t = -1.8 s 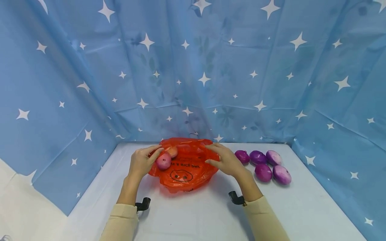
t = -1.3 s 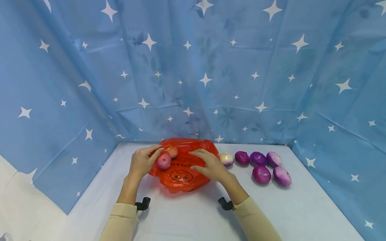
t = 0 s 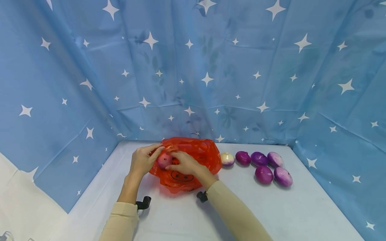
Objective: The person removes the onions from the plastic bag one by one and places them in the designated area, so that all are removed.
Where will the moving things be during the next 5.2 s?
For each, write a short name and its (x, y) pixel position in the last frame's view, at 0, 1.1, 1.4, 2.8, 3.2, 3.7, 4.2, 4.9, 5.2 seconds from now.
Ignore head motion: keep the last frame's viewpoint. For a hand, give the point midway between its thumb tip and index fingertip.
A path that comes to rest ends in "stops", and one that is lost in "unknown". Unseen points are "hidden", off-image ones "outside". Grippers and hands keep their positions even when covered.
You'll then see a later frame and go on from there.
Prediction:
purple and white onion: (165, 161) (164, 161) (163, 162) (182, 165) (190, 162) (203, 153) (222, 145) (234, 150) (237, 154)
right hand: (167, 161) (164, 162) (164, 161) (183, 167) (191, 164) (204, 155) (224, 146) (237, 149) (239, 153)

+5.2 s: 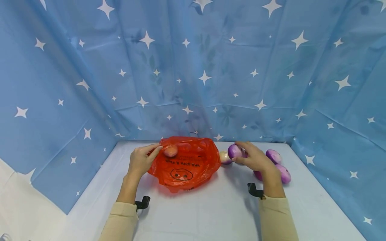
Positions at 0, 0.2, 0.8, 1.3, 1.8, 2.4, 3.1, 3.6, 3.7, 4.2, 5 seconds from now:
purple and white onion: (235, 152) (237, 155) (241, 162) (243, 165) (244, 166) stops
right hand: (237, 151) (239, 154) (242, 162) (244, 165) (245, 167) (246, 166) (224, 154) (193, 157) (189, 158) (176, 157) (170, 156)

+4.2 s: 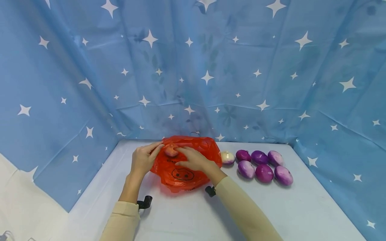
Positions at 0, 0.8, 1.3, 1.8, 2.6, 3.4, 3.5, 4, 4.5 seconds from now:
pale white onion: (172, 150) (172, 150) (170, 150) (171, 154) (173, 158) (175, 159) (177, 159) (188, 160) (205, 154)
right hand: (177, 157) (171, 155) (169, 154) (171, 158) (171, 160) (174, 161) (176, 162) (187, 163) (205, 157)

